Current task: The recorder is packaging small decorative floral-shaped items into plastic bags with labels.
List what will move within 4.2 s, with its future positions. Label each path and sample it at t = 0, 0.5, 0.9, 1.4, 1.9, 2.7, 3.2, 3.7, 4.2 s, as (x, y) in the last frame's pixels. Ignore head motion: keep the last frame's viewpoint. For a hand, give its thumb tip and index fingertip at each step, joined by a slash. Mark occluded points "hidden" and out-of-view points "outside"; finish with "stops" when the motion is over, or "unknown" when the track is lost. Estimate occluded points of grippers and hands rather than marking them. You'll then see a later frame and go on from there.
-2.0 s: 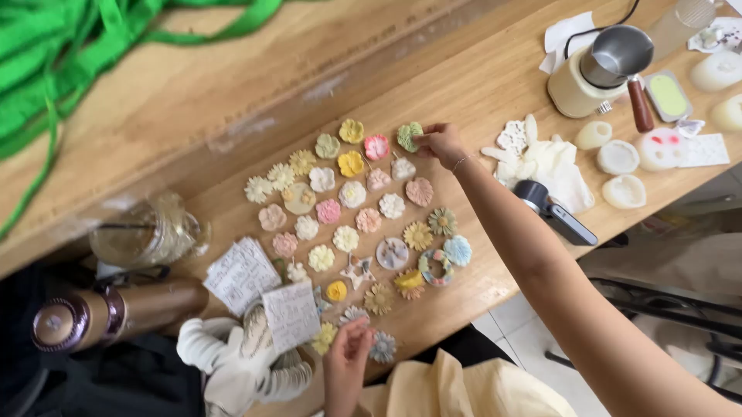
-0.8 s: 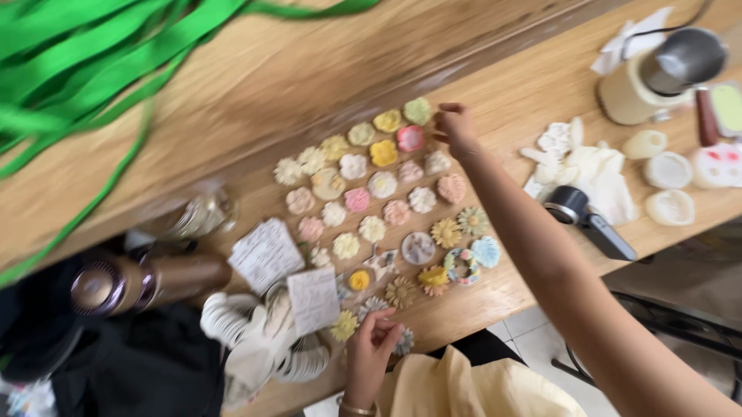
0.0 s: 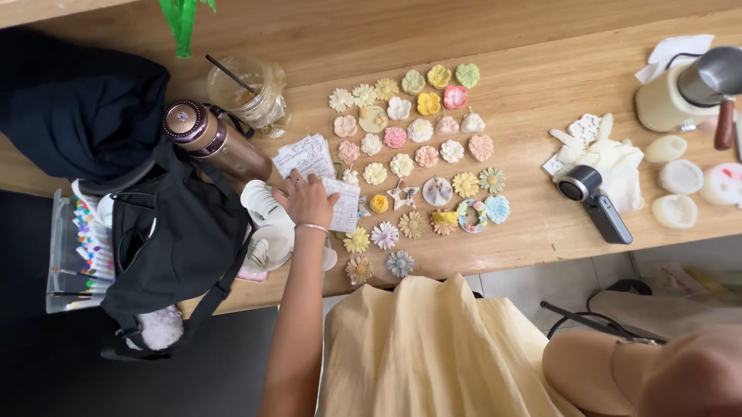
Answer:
printed translucent plastic bag: (340, 205) (368, 189) (457, 227) (448, 241) (452, 251) (468, 265) (458, 255) (435, 255) (375, 233)
left hand: (334, 195)/(314, 180) (372, 183)/(362, 182) (453, 209)/(453, 197) (471, 221)/(463, 188) (456, 200)/(452, 205) (483, 246)/(488, 236) (458, 276)/(474, 209) (438, 290)/(451, 228) (394, 260)/(365, 196)
right hand: (478, 212)/(468, 192) (491, 239)/(498, 211) (461, 222)/(463, 191) (471, 213)/(467, 213) (449, 239)/(462, 214) (446, 276)/(445, 254) (447, 285)/(444, 270) (456, 283)/(441, 274) (429, 272)/(428, 249)

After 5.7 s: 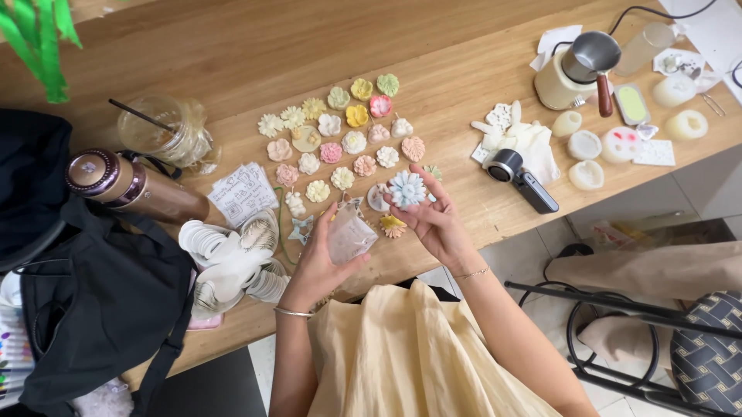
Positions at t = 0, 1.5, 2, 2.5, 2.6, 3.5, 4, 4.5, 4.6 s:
printed translucent plastic bag: (350, 235) (354, 226) (358, 226) (355, 214) (354, 207) (357, 219) (399, 258) stops
blue-gray daisy ornament: (407, 189) (414, 190) (411, 190) (409, 191) (407, 193) (426, 194) (415, 204) stops
left hand: (367, 257)/(331, 202) (368, 248)/(335, 191) (371, 249)/(339, 192) (374, 233)/(339, 185) (374, 223)/(339, 181) (379, 251)/(345, 194) (394, 206)/(388, 200) (395, 211)/(389, 208) (395, 210)/(387, 209)
right hand: (409, 210)/(413, 166) (441, 181)/(398, 193) (436, 182)/(399, 186) (439, 183)/(397, 190) (438, 185)/(397, 192) (454, 188)/(412, 190) (440, 193)/(403, 200) (432, 198)/(407, 203) (432, 197)/(409, 205)

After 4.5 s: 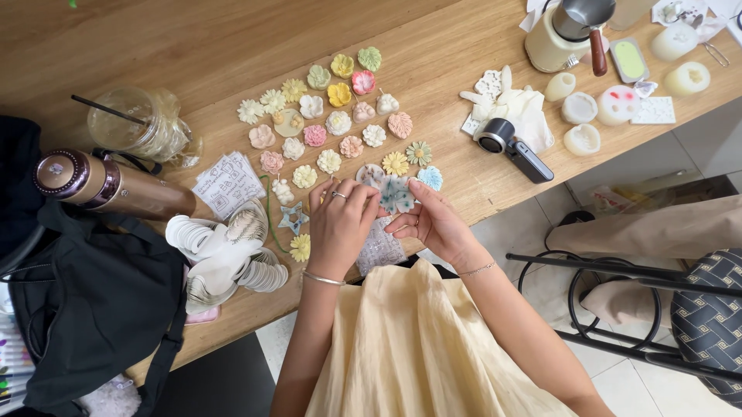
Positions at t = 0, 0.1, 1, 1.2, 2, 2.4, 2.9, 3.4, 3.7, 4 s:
blue-gray daisy ornament: (397, 195) (397, 193) (400, 196) (400, 196) (399, 196) (395, 192) (412, 184) (434, 181) (451, 187) (437, 194)
left hand: (380, 199)/(373, 196) (380, 198)/(372, 197) (379, 200)/(373, 206) (381, 197)/(374, 200) (384, 200)/(381, 192) (386, 196)/(380, 195) (378, 203)/(370, 202) (405, 229)/(401, 233) (414, 233)/(403, 221) (419, 186)/(416, 164)
right hand: (418, 182)/(394, 189) (418, 181)/(396, 191) (415, 185)/(397, 192) (410, 189)/(396, 192) (407, 195)/(397, 194) (413, 198)/(406, 187) (435, 180)/(407, 180) (461, 177)/(434, 178) (482, 183)/(460, 184) (470, 189)/(433, 188)

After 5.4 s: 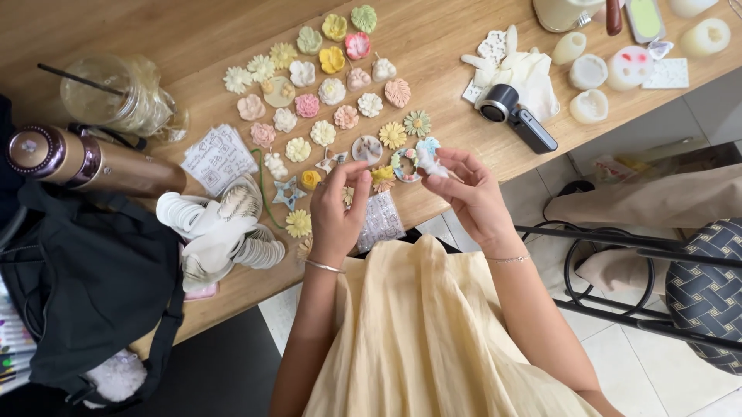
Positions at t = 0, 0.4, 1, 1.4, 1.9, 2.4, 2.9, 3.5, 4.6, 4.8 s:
printed translucent plastic bag: (379, 221) (379, 221) (390, 228) (397, 229) (386, 249) (364, 240) (371, 213) (390, 212) (405, 198) (405, 200)
blue-gray daisy ornament: (432, 166) (425, 180) (427, 172) (432, 178) (415, 176) (415, 153) (414, 164) (414, 160) (420, 177) (406, 186)
left hand: (367, 175)/(365, 167) (381, 223)/(372, 198) (376, 223)/(378, 204) (391, 221)/(382, 221) (391, 211)/(375, 211) (372, 188)/(362, 185) (368, 160)/(363, 157) (380, 160)/(377, 157) (379, 159)/(377, 153) (384, 160)/(383, 154)
right hand: (440, 173)/(435, 154) (434, 202)/(436, 143) (430, 199)/(444, 147) (434, 199)/(444, 156) (416, 177)/(401, 174) (441, 150)/(424, 142) (428, 168)/(419, 145) (422, 178)/(423, 135) (423, 182)/(416, 162) (420, 175)/(411, 172)

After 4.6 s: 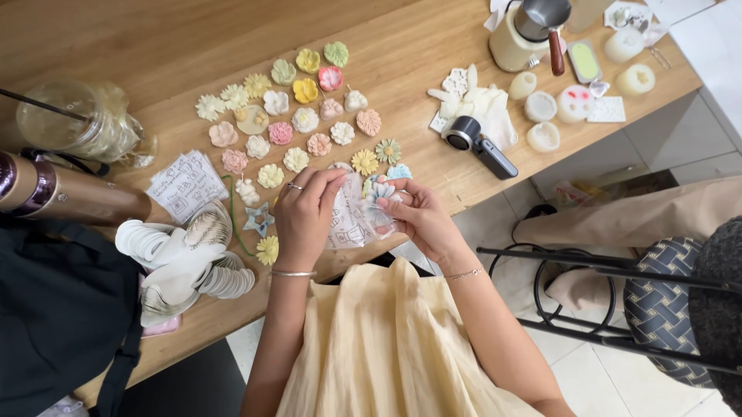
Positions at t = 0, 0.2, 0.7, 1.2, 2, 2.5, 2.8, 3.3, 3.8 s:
printed translucent plastic bag: (354, 215) (356, 215) (352, 209) (352, 168) (365, 177) (367, 180) (358, 176) (354, 173) (352, 176)
blue-gray daisy ornament: (384, 197) (370, 206) (360, 209) (375, 188) (378, 185) (378, 188) (372, 186) (381, 190) (376, 195)
left hand: (342, 180)/(339, 175) (347, 181)/(345, 176) (347, 173)/(341, 172) (367, 202)/(351, 188) (375, 206)/(356, 171) (361, 193)/(358, 187) (349, 190)/(348, 170) (368, 190)/(361, 186) (366, 192)/(360, 191)
right hand: (386, 202)/(380, 183) (384, 195)/(376, 192) (381, 195)/(364, 192) (392, 188)/(378, 168) (400, 183)/(385, 184) (398, 188)/(391, 185) (383, 203)/(384, 194) (390, 197)/(387, 195) (385, 208)/(374, 191)

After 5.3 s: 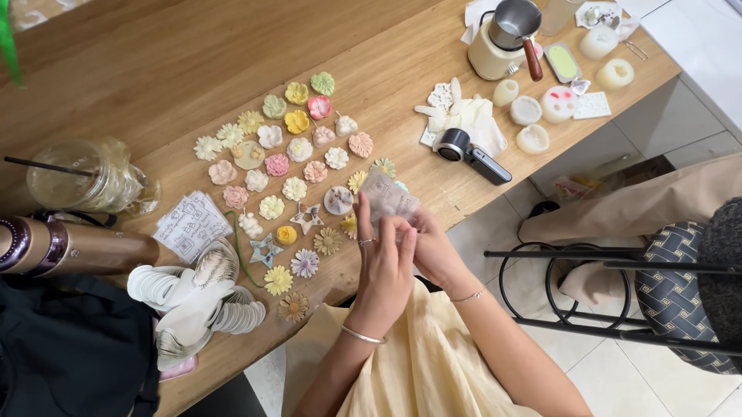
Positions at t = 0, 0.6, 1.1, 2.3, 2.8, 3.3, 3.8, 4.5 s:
printed translucent plastic bag: (387, 199) (393, 212) (389, 225) (364, 214) (383, 226) (373, 218) (370, 208) (381, 211)
blue-gray daisy ornament: hidden (380, 219) (374, 223) (353, 222) (387, 240) (379, 234) (375, 221) hidden
left hand: (411, 232)/(405, 228) (369, 230)/(325, 185) (369, 229)/(368, 209) (366, 227)/(360, 205) (369, 233)/(359, 211) (380, 235)/(373, 207) (373, 227)/(366, 206) (370, 224)/(364, 212)
right hand: (390, 221)/(376, 209) (395, 236)/(387, 211) (391, 232)/(386, 213) (395, 202)/(390, 190) (401, 196)/(397, 203) (401, 191)/(394, 181) (401, 191)/(400, 200) (405, 191)/(401, 196)

